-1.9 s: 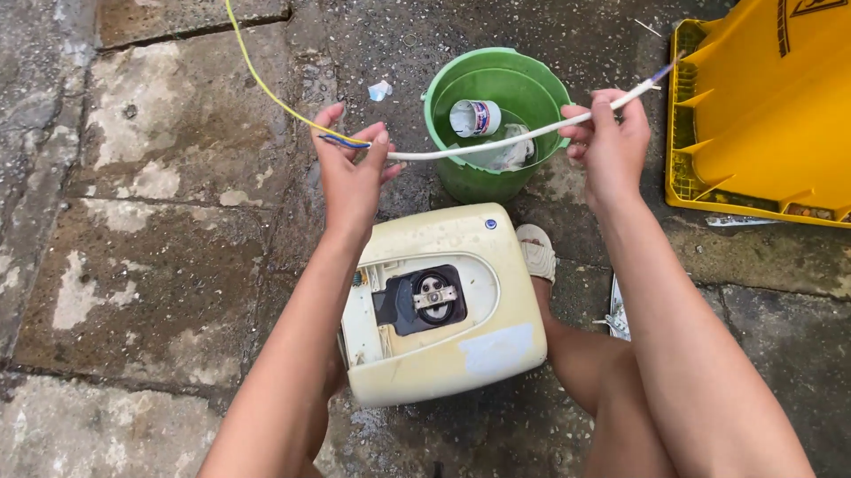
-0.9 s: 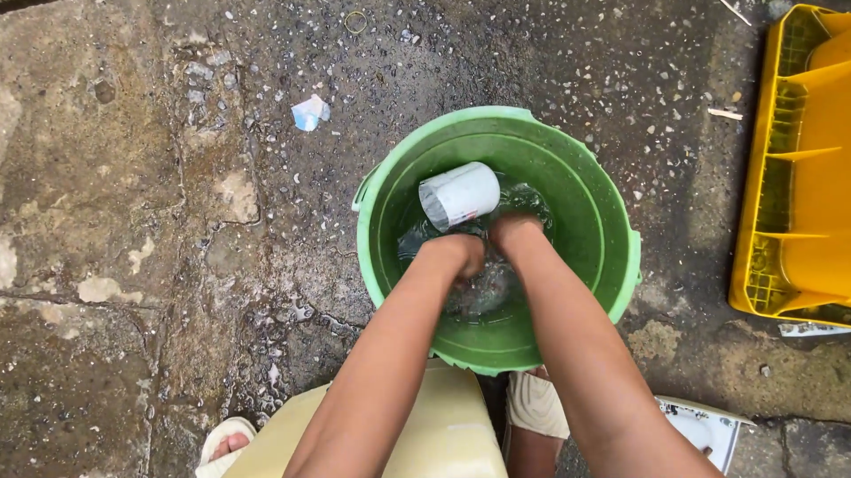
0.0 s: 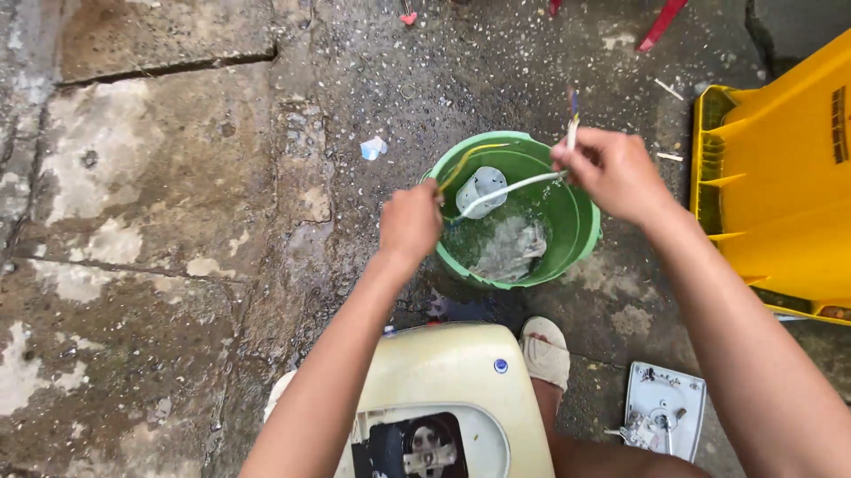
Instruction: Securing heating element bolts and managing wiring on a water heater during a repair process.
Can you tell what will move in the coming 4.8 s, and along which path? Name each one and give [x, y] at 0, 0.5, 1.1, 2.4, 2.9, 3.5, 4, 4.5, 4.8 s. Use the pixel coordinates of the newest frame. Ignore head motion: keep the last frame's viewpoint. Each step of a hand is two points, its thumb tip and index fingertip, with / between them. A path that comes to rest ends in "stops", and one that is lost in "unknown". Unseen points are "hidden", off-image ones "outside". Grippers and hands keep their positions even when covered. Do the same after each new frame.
white power cable with colored wires: [489, 195] [357, 261] [291, 364] [178, 418] [128, 438] [134, 423] [139, 420] [140, 433] [204, 431]
left hand: [432, 209]/[440, 203] [329, 251]/[391, 247] [322, 409]/[339, 378] [46, 324]/[36, 262] [199, 443]/[239, 347] [203, 466]/[227, 348] [205, 477]/[224, 347] outside/[212, 345] outside/[310, 382]
right hand: [556, 160]/[554, 163] [392, 477]/[374, 471] [403, 455]/[388, 425] outside outside outside outside outside outside

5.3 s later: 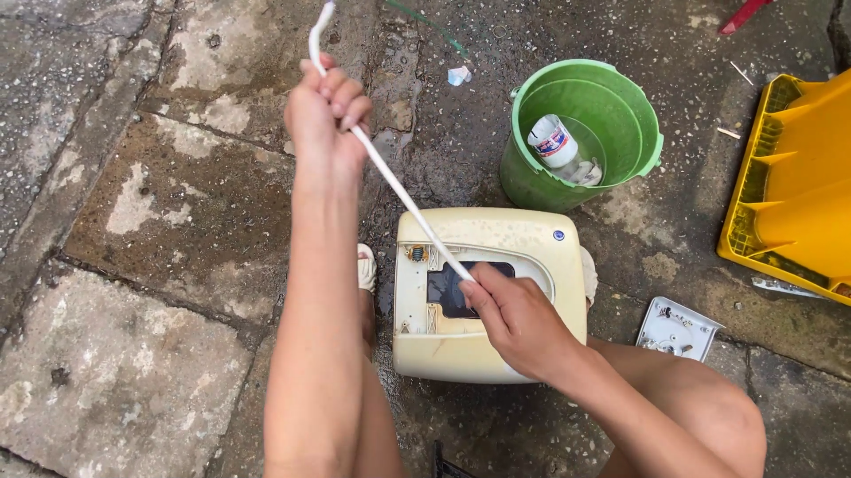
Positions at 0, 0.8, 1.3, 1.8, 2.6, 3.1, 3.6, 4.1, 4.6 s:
white power cable with colored wires: [379, 162] [365, 177] [358, 167] [360, 160] [366, 161] [368, 161] [366, 163] [372, 164] [461, 178]
left hand: [306, 69]/[326, 64] [256, 70]/[279, 80] [249, 65]/[272, 74] [244, 53]/[263, 64] [253, 49]/[268, 65] [253, 48]/[271, 81] [249, 47]/[267, 86] [261, 40]/[277, 75] [433, 85]/[459, 93]
right hand: [469, 290]/[478, 311] [454, 286]/[462, 319] [447, 276]/[417, 272] [450, 279]/[419, 276] [458, 273]/[432, 280] [458, 263]/[447, 287] [459, 271]/[453, 294] [453, 267]/[458, 300] [464, 207]/[458, 232]

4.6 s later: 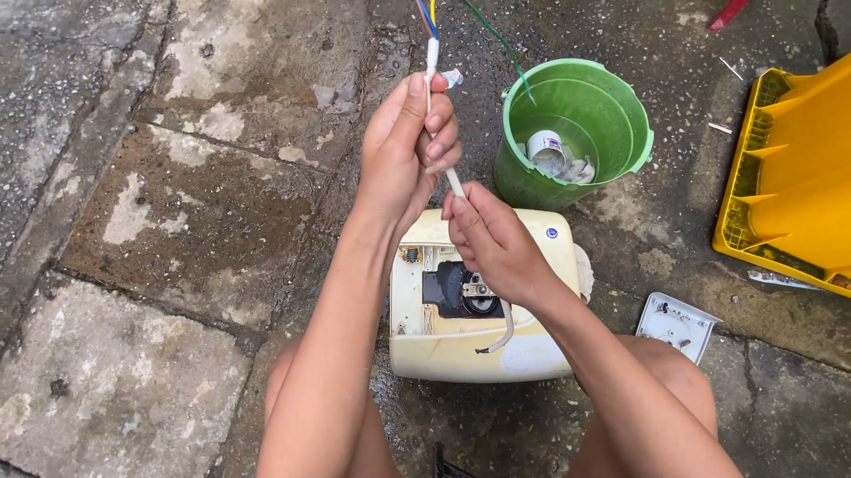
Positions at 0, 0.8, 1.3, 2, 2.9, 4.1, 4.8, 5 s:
white power cable with colored wires: [449, 173] [451, 163] [433, 161] [347, 182] [544, 137] [465, 219] [552, 163] [569, 179]
left hand: [418, 80]/[445, 88] [432, 100]/[440, 106] [391, 88]/[404, 94] [242, 78]/[256, 73] [503, 201]/[516, 220] [371, 246]/[378, 259] [522, 222]/[528, 215] [564, 235]/[565, 234]
right hand: [454, 202]/[448, 226] [470, 192]/[452, 218] [461, 196]/[446, 225] [453, 277]/[458, 307] [533, 155]/[495, 135] [802, 122]/[826, 120] [577, 141]/[560, 100] [579, 132]/[555, 116]

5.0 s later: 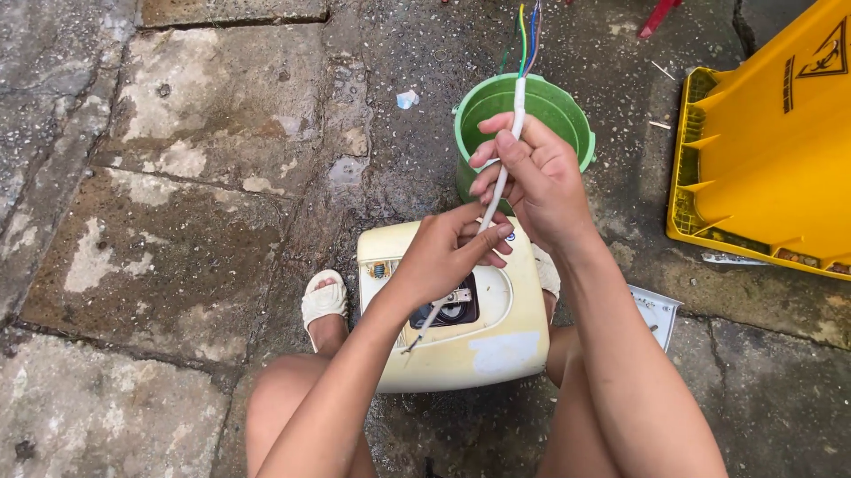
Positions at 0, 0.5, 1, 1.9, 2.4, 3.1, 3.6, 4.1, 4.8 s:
white power cable with colored wires: [503, 177] [514, 180] [494, 189] [467, 173] [447, 192] [391, 225] [398, 345] [409, 345] [416, 316]
left hand: [504, 229]/[508, 228] [497, 228]/[506, 239] [454, 228]/[458, 240] [461, 190]/[476, 181] [445, 201]/[452, 209] [381, 237]/[379, 255] [396, 358]/[402, 353] [459, 230]/[474, 240] [464, 163]/[472, 179]
right hand: [503, 134]/[483, 122] [536, 134]/[512, 120] [531, 129]/[510, 129] [490, 143]/[480, 133] [494, 140]/[484, 134] [593, 107]/[579, 103] [538, 156]/[530, 146] [484, 183]/[478, 172] [473, 147]/[468, 141]

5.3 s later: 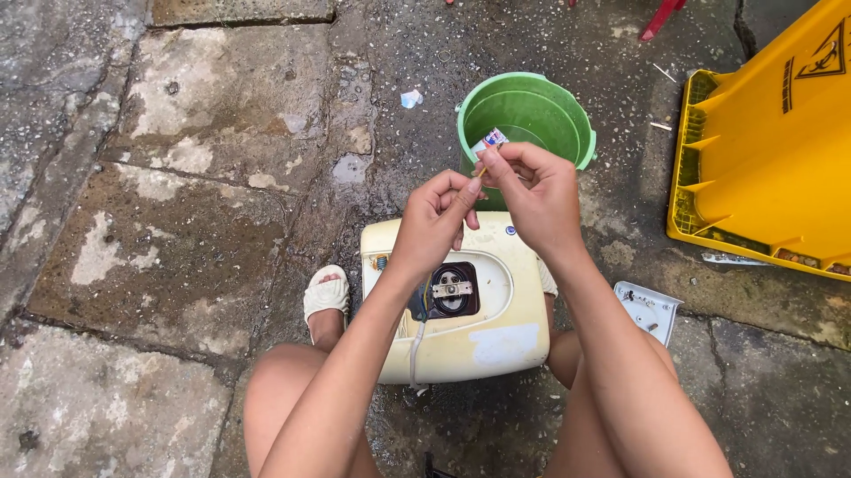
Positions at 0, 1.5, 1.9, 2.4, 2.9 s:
white power cable with colored wires: [423, 323] [404, 338] [402, 336] [401, 337] [394, 334]
left hand: [477, 182]/[484, 190] [457, 193]/[466, 197] [457, 202]/[464, 205] [456, 206]/[462, 203] [460, 216]/[465, 209]
right hand: [485, 158]/[480, 157] [482, 195]/[476, 179] [479, 200]/[478, 195] [477, 202]/[476, 190] [478, 214]/[472, 201]

